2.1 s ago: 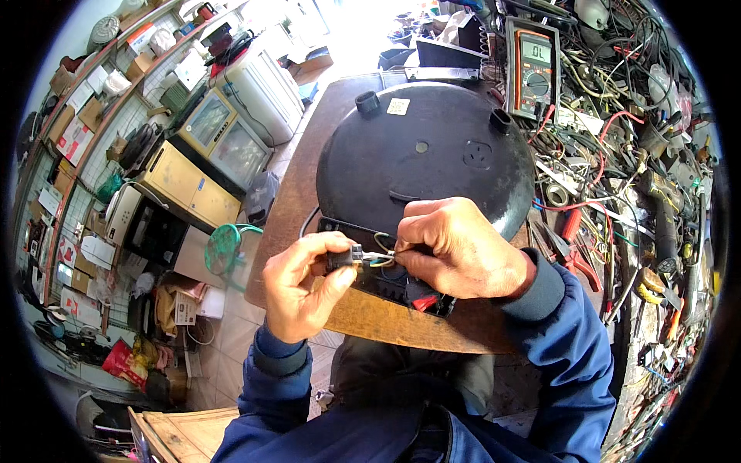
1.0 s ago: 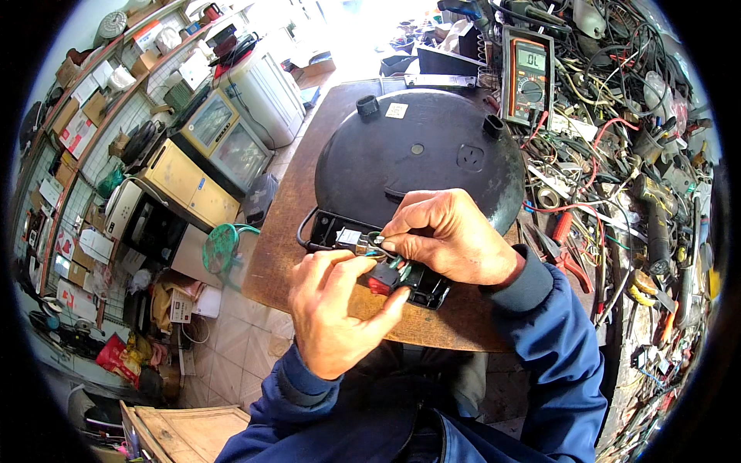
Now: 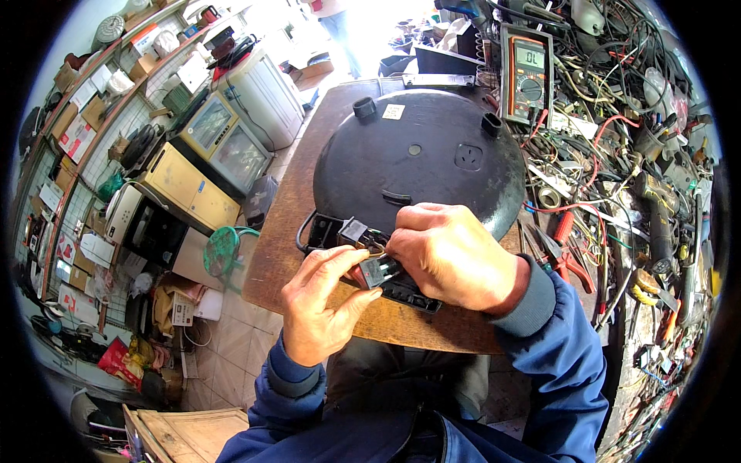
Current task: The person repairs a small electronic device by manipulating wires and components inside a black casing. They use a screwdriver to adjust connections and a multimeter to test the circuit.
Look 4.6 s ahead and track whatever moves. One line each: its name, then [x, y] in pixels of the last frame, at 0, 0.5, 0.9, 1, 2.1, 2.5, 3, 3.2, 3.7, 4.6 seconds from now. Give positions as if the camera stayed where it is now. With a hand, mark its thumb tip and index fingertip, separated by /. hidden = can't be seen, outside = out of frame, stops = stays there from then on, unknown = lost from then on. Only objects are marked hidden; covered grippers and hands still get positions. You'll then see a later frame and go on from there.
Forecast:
small black-grey switch block: [353, 230] [353, 230] [353, 230] [353, 230] [333, 235] [355, 251] [348, 246] [349, 255] [352, 279] [343, 276]
red rocker switch: [369, 273] [368, 270] [371, 270] [374, 271] [379, 256] stops
thin metal screwdriver: hidden hidden hidden hidden [531, 273] [531, 273] [523, 258] [539, 256] [411, 327] [379, 310]
bunch of thin coloured wires: [381, 247] [380, 245] [380, 246] [381, 247] [372, 244] [384, 250] [382, 250] [381, 248] [392, 266] [383, 258]
left hand: [380, 291]/[362, 253] [378, 291]/[361, 249] [377, 292]/[364, 250] [379, 293]/[365, 250] [338, 253]/[343, 223] [355, 263]/[359, 237] [358, 262]/[362, 230] [362, 230]/[365, 213] [354, 255]/[368, 256] [349, 277]/[361, 263]
right hand: [405, 256]/[398, 252] [400, 255]/[398, 247] [395, 252]/[406, 250] [395, 251]/[405, 251] [568, 260]/[574, 259] [545, 277]/[560, 271] [533, 275]/[540, 276] [552, 272]/[561, 269] [417, 351]/[425, 336] [379, 337]/[386, 306]

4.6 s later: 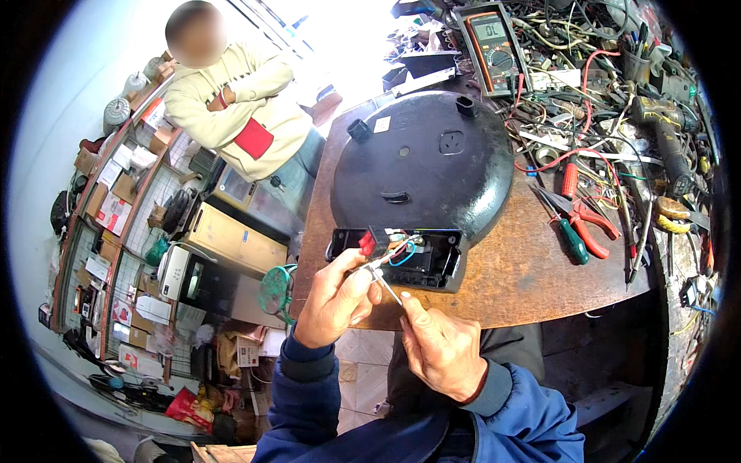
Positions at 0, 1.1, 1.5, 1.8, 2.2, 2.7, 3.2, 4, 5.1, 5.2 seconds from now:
small black-grey switch block: [362, 273] [368, 281] [369, 284] [368, 283] [364, 281] [362, 283] [363, 280] [365, 284] stops
thin metal screwdriver: [394, 295] [391, 305] [392, 313] [391, 313] [395, 301] [398, 296] [395, 296] [390, 305] hidden hidden
left hand: [367, 273]/[379, 261] [380, 286]/[373, 262] [379, 286]/[373, 261] [380, 285]/[374, 262] [375, 288]/[377, 268] [372, 286]/[380, 268] [372, 285]/[382, 265] [378, 283]/[380, 262] [384, 288]/[375, 265] [383, 287]/[373, 266]
right hand: [408, 325]/[404, 293] [397, 342]/[402, 306] [397, 345]/[401, 311] [397, 344]/[401, 311] [410, 328]/[406, 300] [426, 321]/[414, 291] [419, 325]/[409, 295] [404, 339]/[402, 304] [397, 348]/[402, 315] [398, 347]/[403, 313]

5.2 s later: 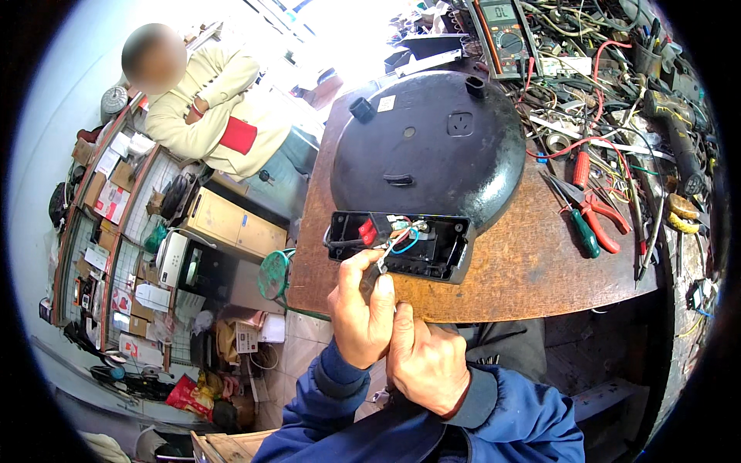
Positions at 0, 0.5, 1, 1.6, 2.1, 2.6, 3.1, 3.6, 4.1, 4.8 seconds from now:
small black-grey switch block: [370, 275] [369, 273] [351, 258] [357, 252] [360, 255] [357, 250] [365, 259] [365, 255] [371, 262] [378, 264]
thin metal screwdriver: hidden [396, 291] [483, 243] [607, 149] hidden hidden hidden hidden hidden hidden
red-handled needle-nose pliers: [589, 204] [589, 204] [589, 204] [589, 204] [585, 208] [609, 213] [452, 320] [422, 308] stops
left hand: [385, 276]/[374, 253] [370, 277]/[378, 251] [348, 256]/[363, 247] [365, 252]/[370, 229] [380, 267]/[375, 234] [377, 234]/[374, 232] [362, 231]/[379, 239] [385, 267]/[376, 235] [372, 251]/[377, 255] [378, 260]/[380, 253]
right hand: [399, 339]/[405, 303] [409, 326]/[413, 299] [494, 281]/[502, 260] [593, 199]/[606, 188] [597, 235]/[605, 206] [615, 223]/[626, 213] [445, 337]/[452, 334] [414, 319]/[431, 332] [413, 322]/[433, 335] [416, 321]/[433, 320]

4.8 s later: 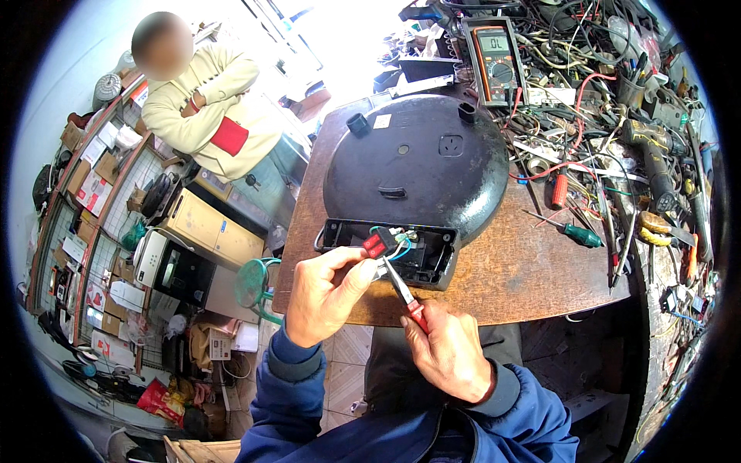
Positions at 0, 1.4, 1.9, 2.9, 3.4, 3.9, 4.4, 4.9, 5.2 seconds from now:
small black-grey switch block: [370, 270] [379, 279] [372, 283] [382, 281] [374, 286] [377, 287] [377, 283] [375, 282] [366, 280]
red-handled needle-nose pliers: [413, 307] [427, 307] [420, 309] [435, 304] [423, 308] [427, 311] [424, 307] stops
left hand: [372, 265]/[372, 259] [402, 294]/[374, 259] [399, 297]/[363, 267] [422, 295]/[379, 261] [401, 302]/[375, 268] [405, 304]/[383, 274] [392, 233]/[399, 282] stops
right hand: [404, 324]/[419, 324] [422, 323]/[435, 323] [417, 327]/[430, 326] [426, 324]/[437, 323] [417, 328]/[428, 327] [420, 328]/[429, 324] [413, 327]/[423, 331] [408, 328]/[412, 328] [411, 329]/[416, 328]

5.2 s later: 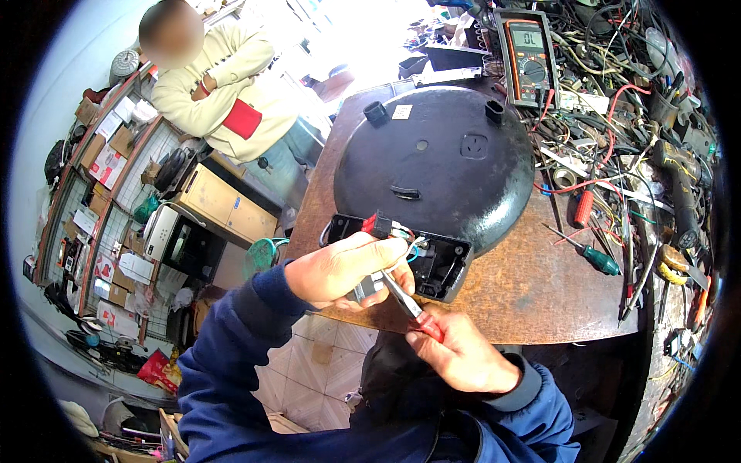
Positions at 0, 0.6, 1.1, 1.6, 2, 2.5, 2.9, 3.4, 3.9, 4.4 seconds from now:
small black-grey switch block: [367, 287] [373, 288] [369, 285] [370, 288] [371, 292] [353, 296] [320, 282] [323, 179] hidden hidden
red rocker switch: [375, 225] [375, 225] [375, 225] [375, 225] [375, 225] [375, 225] [375, 225] [375, 225] [375, 225] [374, 242]
red-handled needle-nose pliers: [421, 317] [423, 320] [415, 318] [418, 318] [411, 324] [429, 332] [525, 300] [543, 273] [545, 275] [554, 264]
bunch of thin coloured wires: [411, 248] [411, 247] [409, 246] [411, 244] [408, 249] [401, 256] [411, 264] stops
left hand: [402, 240]/[406, 293] [397, 226]/[411, 292] [384, 217]/[406, 282] [392, 234]/[405, 289] [385, 234]/[408, 287] [347, 227]/[401, 279] [325, 289]/[348, 262] [327, 166]/[323, 169] [324, 166]/[323, 158] [387, 258]/[384, 216]
right hand: [409, 339]/[415, 338] [405, 338]/[409, 341] [395, 333]/[402, 335] [398, 335]/[407, 337] [393, 335]/[403, 339] [414, 350]/[416, 352] [514, 318]/[526, 292] [538, 285]/[558, 256] [539, 287]/[560, 257] [451, 297]/[449, 276]

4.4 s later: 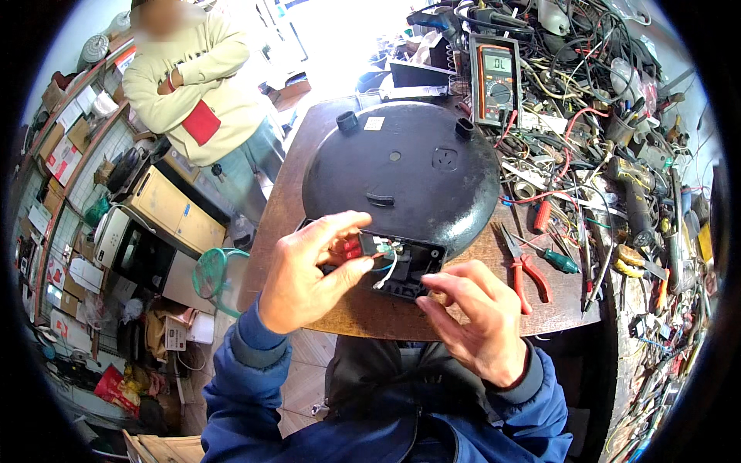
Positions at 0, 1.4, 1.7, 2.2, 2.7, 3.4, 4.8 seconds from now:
red rocker switch: [358, 245] [364, 219] [367, 219] [369, 229] [371, 232] [370, 231] [370, 224]
bunch of thin coloured wires: [387, 265] [375, 255] stops
left hand: [367, 262]/[364, 221] [358, 221]/[370, 199] [361, 217]/[375, 209] [369, 211]/[371, 224] [368, 209]/[368, 228] [368, 208]/[368, 222] [374, 217]/[370, 218]
right hand: [431, 297]/[432, 276] [403, 230]/[398, 207] [392, 275]/[386, 258] [395, 253]/[392, 242] [399, 246]/[398, 237] [392, 249]/[393, 238] [391, 248]/[389, 239]

